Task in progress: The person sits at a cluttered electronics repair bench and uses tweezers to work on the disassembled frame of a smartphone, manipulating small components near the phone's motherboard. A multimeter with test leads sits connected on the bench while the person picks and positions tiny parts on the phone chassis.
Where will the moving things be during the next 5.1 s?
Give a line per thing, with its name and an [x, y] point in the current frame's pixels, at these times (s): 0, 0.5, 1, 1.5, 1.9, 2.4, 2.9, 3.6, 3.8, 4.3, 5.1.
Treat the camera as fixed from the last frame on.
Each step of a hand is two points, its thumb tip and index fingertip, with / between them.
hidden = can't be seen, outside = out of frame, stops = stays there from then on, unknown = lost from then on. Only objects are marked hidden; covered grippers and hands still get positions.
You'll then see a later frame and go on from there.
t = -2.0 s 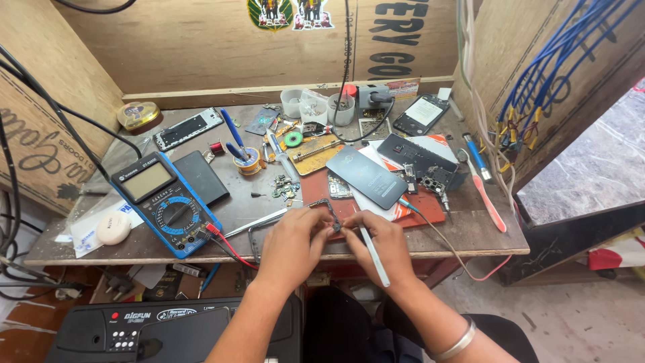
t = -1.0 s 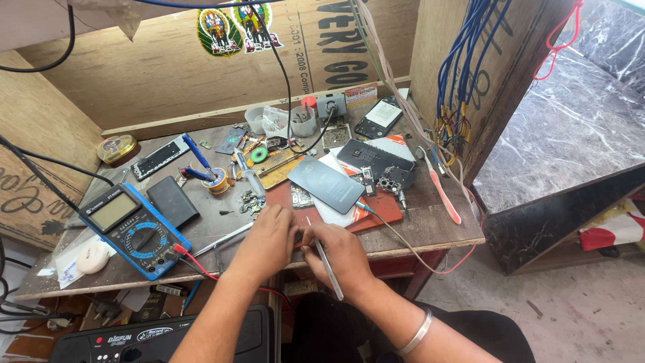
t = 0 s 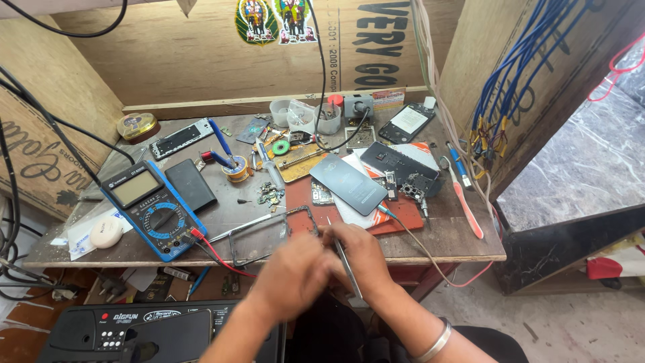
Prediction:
silver metal tweezers: [346, 262] [352, 263] [390, 256] [380, 253] [377, 246] [365, 237] [376, 245] [369, 257] [366, 256] [366, 252] [373, 249]
black smartphone frame: [273, 236] [277, 234] [285, 232] [289, 231] stops
left hand: [329, 264]/[324, 262] [314, 248]/[298, 202] [324, 243]/[313, 193] [325, 244]/[313, 193] [329, 243]/[315, 193] [328, 239]/[318, 193] [331, 239]/[319, 194] [334, 236]/[319, 201] stops
right hand: [322, 254]/[328, 239] [329, 247]/[333, 241] [370, 220]/[351, 215] [344, 239]/[348, 235] [342, 235]/[345, 227] [334, 225]/[338, 221] [341, 229]/[348, 231] stops

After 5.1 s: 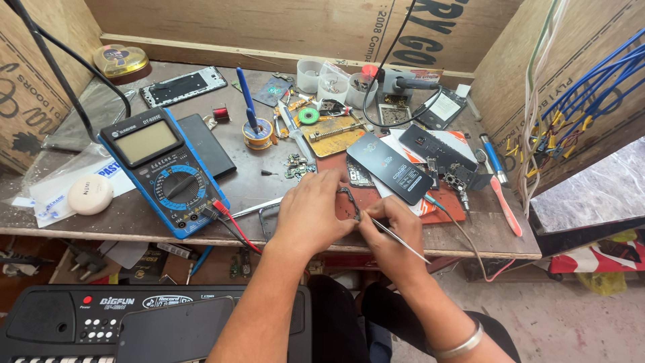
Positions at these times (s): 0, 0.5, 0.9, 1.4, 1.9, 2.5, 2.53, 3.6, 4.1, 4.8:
silver metal tweezers: [395, 237] [386, 226] [381, 220] [386, 219] [387, 210] [415, 238] [419, 238] [393, 207] stops
right hand: [361, 214]/[371, 216] [359, 208]/[364, 207] [355, 205]/[360, 202] [354, 199]/[359, 201] [358, 190]/[364, 186] [373, 219]/[376, 218] [374, 219]/[377, 218] [357, 198]/[359, 193] stops

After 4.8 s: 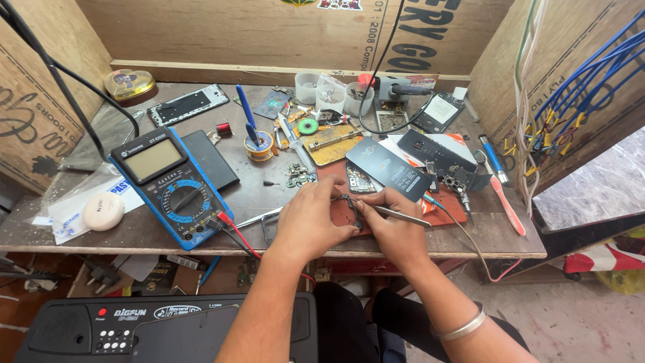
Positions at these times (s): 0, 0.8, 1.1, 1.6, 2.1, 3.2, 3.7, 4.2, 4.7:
silver metal tweezers: [393, 214] [391, 211] [383, 208] [387, 201] [369, 217] [339, 227] [339, 226] [354, 224] [374, 221]
black smartphone frame: [311, 221] [311, 220] [308, 221] [305, 221] [304, 219] [285, 226] [286, 222] [303, 226] [308, 226]
left hand: [355, 230]/[341, 185] [354, 232]/[340, 184] [352, 230]/[338, 184] [342, 241]/[333, 190] [337, 227]/[331, 197] [312, 195]/[305, 190] [300, 184]/[297, 184] [300, 189]/[300, 200] [353, 272]/[349, 247]
right hand: [359, 205]/[362, 202] [356, 203]/[360, 200] [352, 204]/[354, 200] [354, 198]/[359, 199] [354, 203]/[354, 198] [328, 212]/[337, 205] [329, 212]/[338, 205] [337, 205]/[348, 204] [354, 202]/[359, 194]

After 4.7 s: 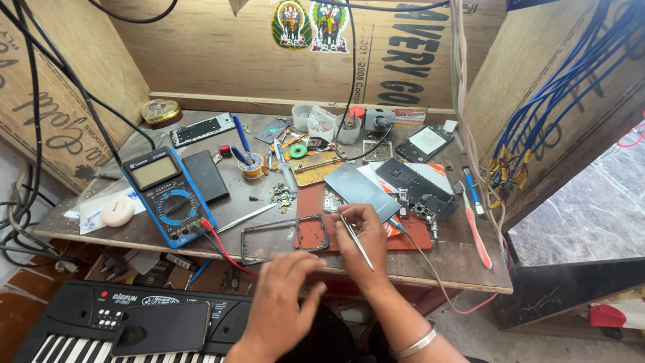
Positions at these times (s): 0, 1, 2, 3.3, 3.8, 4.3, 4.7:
silver metal tweezers: [357, 242] [384, 234] [373, 255] [376, 250] [384, 245] [368, 251] [373, 246]
black smartphone frame: [285, 239] [293, 225] [295, 220] stops
left hand: [323, 287]/[321, 262] [300, 259]/[310, 244] [327, 254]/[331, 243] stops
right hand: [338, 222]/[344, 215] [350, 227]/[355, 222] [343, 239]/[347, 238] [344, 232]/[349, 228] [347, 235]/[352, 235] [338, 234]/[345, 232] [342, 235]/[348, 231]

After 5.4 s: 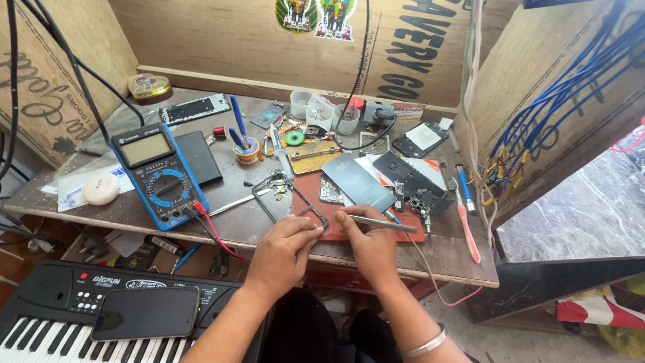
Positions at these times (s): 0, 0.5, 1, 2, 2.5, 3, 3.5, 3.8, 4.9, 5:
silver metal tweezers: [378, 223] [342, 227] [332, 243] [338, 222] [338, 211] [382, 277] [398, 308] [374, 241] [365, 247] [362, 245]
right hand: [338, 215]/[340, 214] [325, 220]/[334, 213] [318, 219]/[328, 215] [328, 229]/[328, 217] [330, 228]/[332, 214] [351, 288]/[353, 280] [368, 309]/[372, 295] [347, 224]/[349, 217] [336, 229]/[341, 228] [334, 229]/[340, 227]

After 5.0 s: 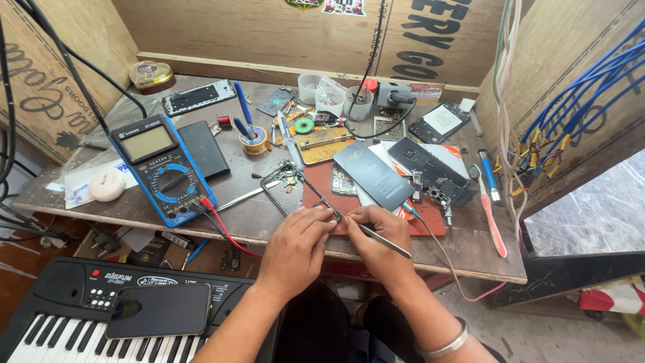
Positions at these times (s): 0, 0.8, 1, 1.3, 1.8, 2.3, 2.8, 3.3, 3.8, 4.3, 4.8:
silver metal tweezers: [377, 237] [377, 235] [371, 227] [369, 228] [371, 222] [374, 223] [371, 223] [366, 219] [369, 219] [364, 219] [360, 215]
right hand: [347, 220]/[353, 219] [345, 213]/[350, 219] [343, 210]/[346, 214] [342, 215]/[345, 214] [339, 212]/[342, 208] [341, 212]/[344, 208] [339, 212]/[341, 208] [338, 209]/[340, 205] [339, 208]/[341, 206] stops

